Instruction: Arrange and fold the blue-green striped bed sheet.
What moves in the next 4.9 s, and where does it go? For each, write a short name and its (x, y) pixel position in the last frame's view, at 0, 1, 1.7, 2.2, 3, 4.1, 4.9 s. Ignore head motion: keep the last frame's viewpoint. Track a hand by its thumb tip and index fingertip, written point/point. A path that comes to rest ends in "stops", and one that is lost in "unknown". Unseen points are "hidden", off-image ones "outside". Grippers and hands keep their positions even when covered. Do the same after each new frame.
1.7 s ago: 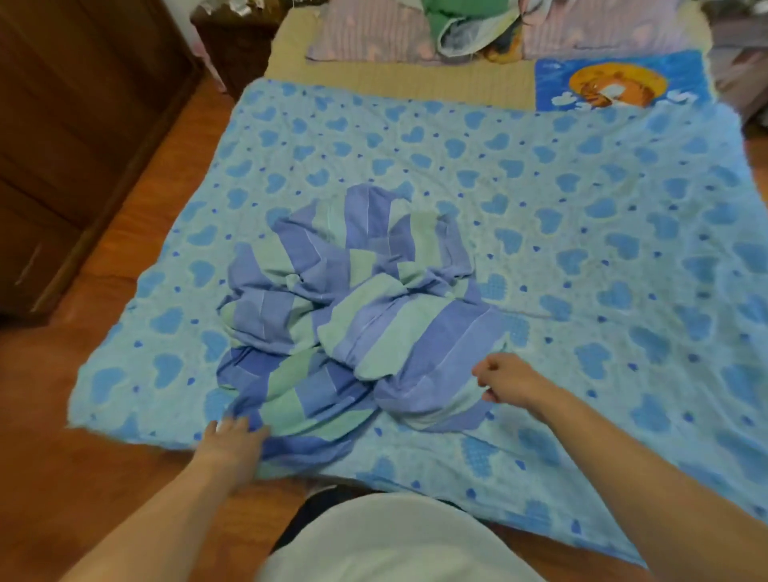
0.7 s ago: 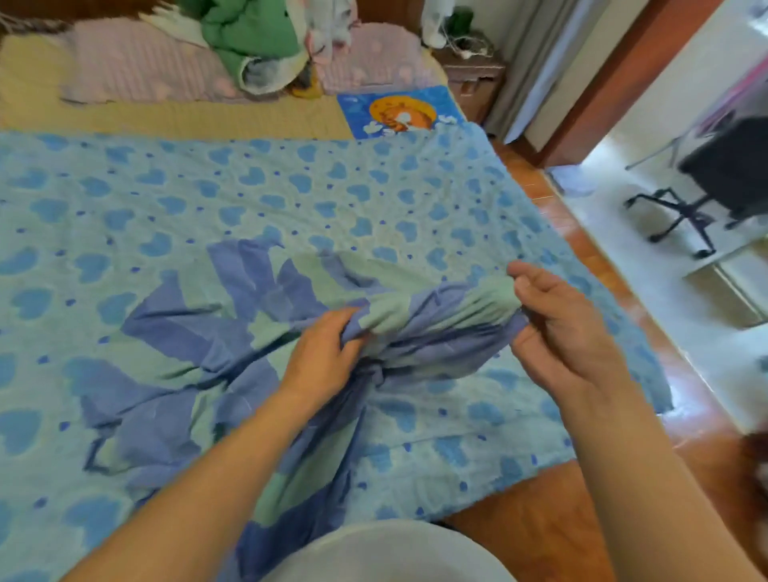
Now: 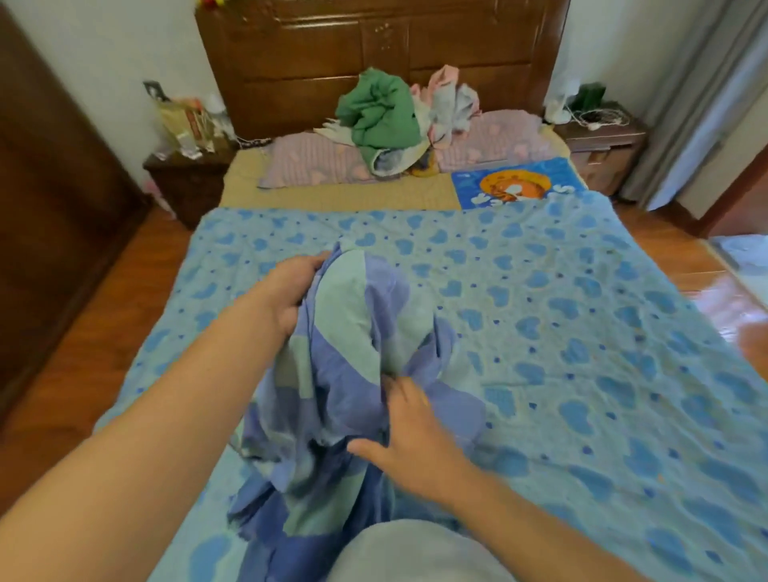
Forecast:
blue-green striped bed sheet: (342, 384) (323, 320) (407, 395) (410, 400) (440, 430) (401, 437) (376, 389)
left hand: (338, 252)/(355, 260) (190, 191)/(198, 180) (376, 437)/(374, 415) (395, 483)/(376, 450) (325, 410)/(319, 427) (340, 519)/(347, 490) (283, 325)/(282, 321)
right hand: (349, 441)/(368, 386) (480, 112)/(464, 119) (560, 381)/(553, 367) (466, 431)/(464, 412) (493, 473)/(495, 443) (464, 478)/(447, 454) (748, 494)/(737, 486)

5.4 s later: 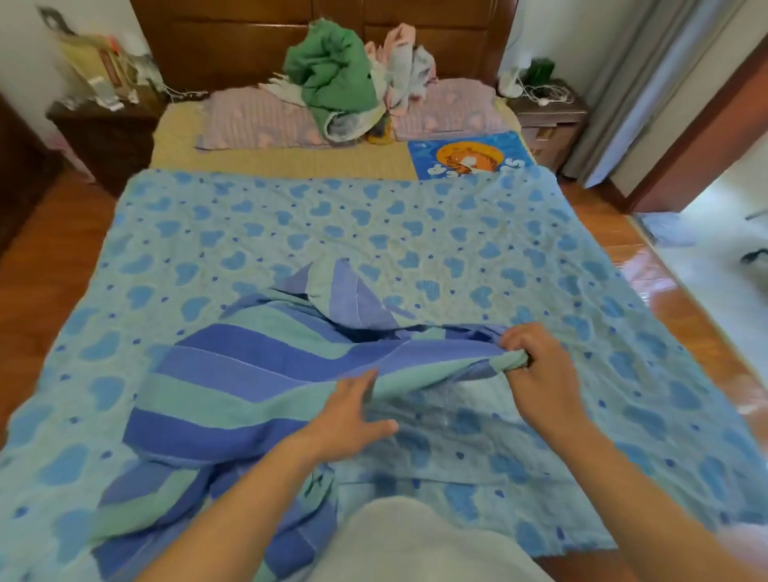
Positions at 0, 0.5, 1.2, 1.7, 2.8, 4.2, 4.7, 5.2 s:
blue-green striped bed sheet: (276, 384) (312, 274) (277, 425) (286, 421) (389, 417) (489, 376) (493, 387) (449, 352)
left hand: (393, 420)/(373, 366) (244, 44)/(259, 75) outside (239, 535)/(234, 543) (414, 337)/(405, 307) (439, 336)/(449, 334) (441, 364)/(446, 376) (289, 252)/(295, 267)
right hand: (509, 359)/(506, 359) (558, 193)/(552, 185) (413, 471)/(411, 480) (365, 446)/(370, 462) (634, 377)/(579, 352) outside outside outside

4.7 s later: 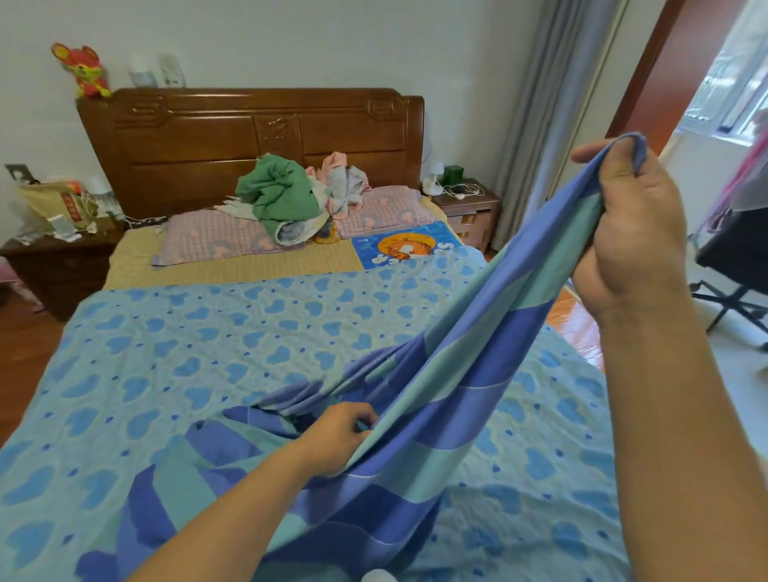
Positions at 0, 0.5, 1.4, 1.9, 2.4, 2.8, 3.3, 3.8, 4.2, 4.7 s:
blue-green striped bed sheet: (408, 438) (377, 415) (261, 551) (264, 187) (301, 478) (251, 489) (273, 459) (298, 443) (341, 427) (320, 441)
left hand: (376, 430)/(380, 440) (230, 348)/(236, 361) outside outside (267, 562)/(258, 573) (333, 469)/(341, 475) (334, 457)/(333, 439) (360, 444)/(382, 427) (363, 443)/(347, 384) (286, 417)/(290, 422)
right hand: (617, 140)/(580, 157) (610, 187)/(584, 208) (467, 530)/(476, 535) (544, 6)/(533, 1) (508, 426)/(518, 416) (336, 457)/(318, 445) (415, 346)/(405, 365) (438, 315)/(429, 339) (441, 314)/(433, 343) (477, 292)/(463, 317)

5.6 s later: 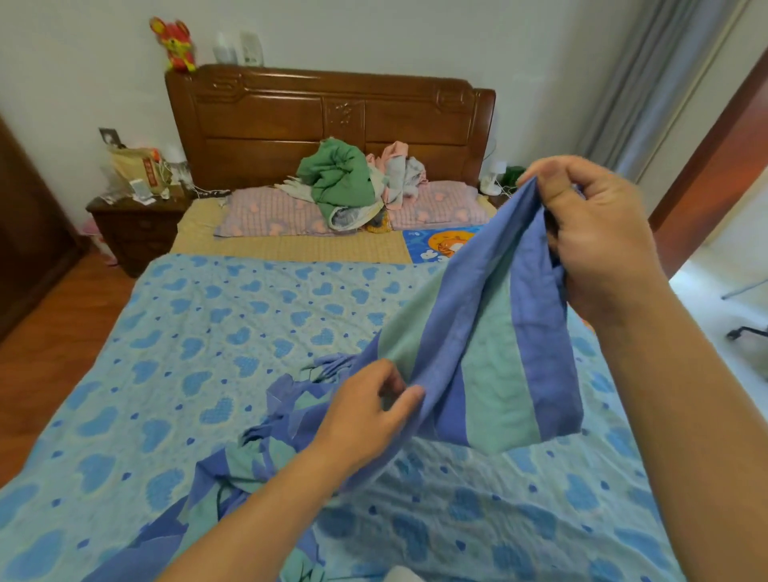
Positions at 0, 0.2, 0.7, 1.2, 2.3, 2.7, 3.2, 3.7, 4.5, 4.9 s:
blue-green striped bed sheet: (432, 366) (432, 316) (416, 308) (406, 365) (347, 444) (339, 446) (335, 468) (361, 462) (329, 404) (321, 452)
left hand: (420, 389)/(398, 397) (411, 353)/(389, 353) (319, 354)/(319, 350) (289, 381)/(266, 388) (198, 375)/(198, 377) (289, 369)/(270, 376) (384, 382)/(373, 386) (357, 389)/(348, 401) (219, 236)/(230, 257) (339, 572)/(352, 514)
right hand: (537, 157)/(513, 181) (530, 49)/(504, 84) outside/(513, 26) (613, 147)/(595, 157) (554, 338)/(548, 347) (534, 329)/(525, 333) (375, 418)/(358, 395) (416, 366)/(410, 370) (459, 283)/(448, 289) (440, 312)/(427, 312)

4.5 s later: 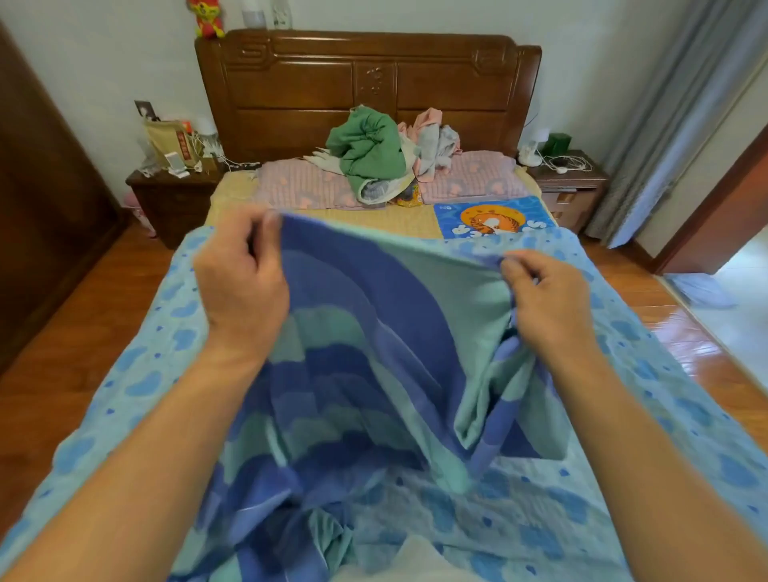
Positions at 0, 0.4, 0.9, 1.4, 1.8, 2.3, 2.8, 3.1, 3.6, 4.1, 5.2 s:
blue-green striped bed sheet: (366, 384) (354, 428) (351, 413) (355, 417) (382, 414) (368, 391) (359, 446) (381, 433) (400, 426) (374, 435) (368, 416)
left hand: (253, 204)/(265, 227) (370, 543)/(382, 488) (426, 394)/(419, 386) (437, 448)/(459, 412) (389, 405)/(372, 404) (232, 264)/(243, 271) (264, 363)/(270, 370) (309, 398)/(291, 408) (363, 470)/(363, 479) (457, 425)/(450, 417) (247, 314)/(248, 308)
right hand: (506, 260)/(493, 266) (482, 290)/(467, 291) (463, 288)/(461, 298) (452, 276)/(446, 288) (459, 264)/(451, 274) (535, 261)/(528, 269) (532, 316)/(523, 321) (550, 291)/(538, 300) (563, 287)/(554, 291) (490, 284)/(485, 296) (519, 275)/(522, 298)

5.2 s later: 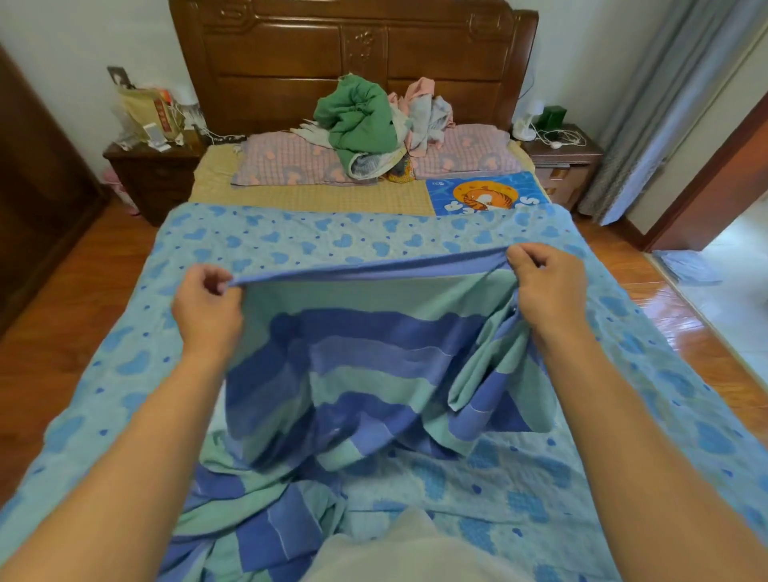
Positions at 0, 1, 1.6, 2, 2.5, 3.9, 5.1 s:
blue-green striped bed sheet: (360, 390) (357, 422) (343, 415) (340, 417) (353, 409) (381, 407) (362, 430)
left hand: (235, 289)/(235, 282) (353, 402)/(341, 402) (398, 466)/(398, 450) (401, 402)/(377, 394) (348, 425)/(351, 429) (377, 391)/(377, 395) (385, 377)/(378, 360)
right hand: (514, 247)/(516, 271) (431, 317)/(449, 336) (452, 265)/(446, 278) (446, 275)/(439, 285) (463, 266)/(453, 279) (487, 301)/(480, 312) (407, 351)/(420, 369)

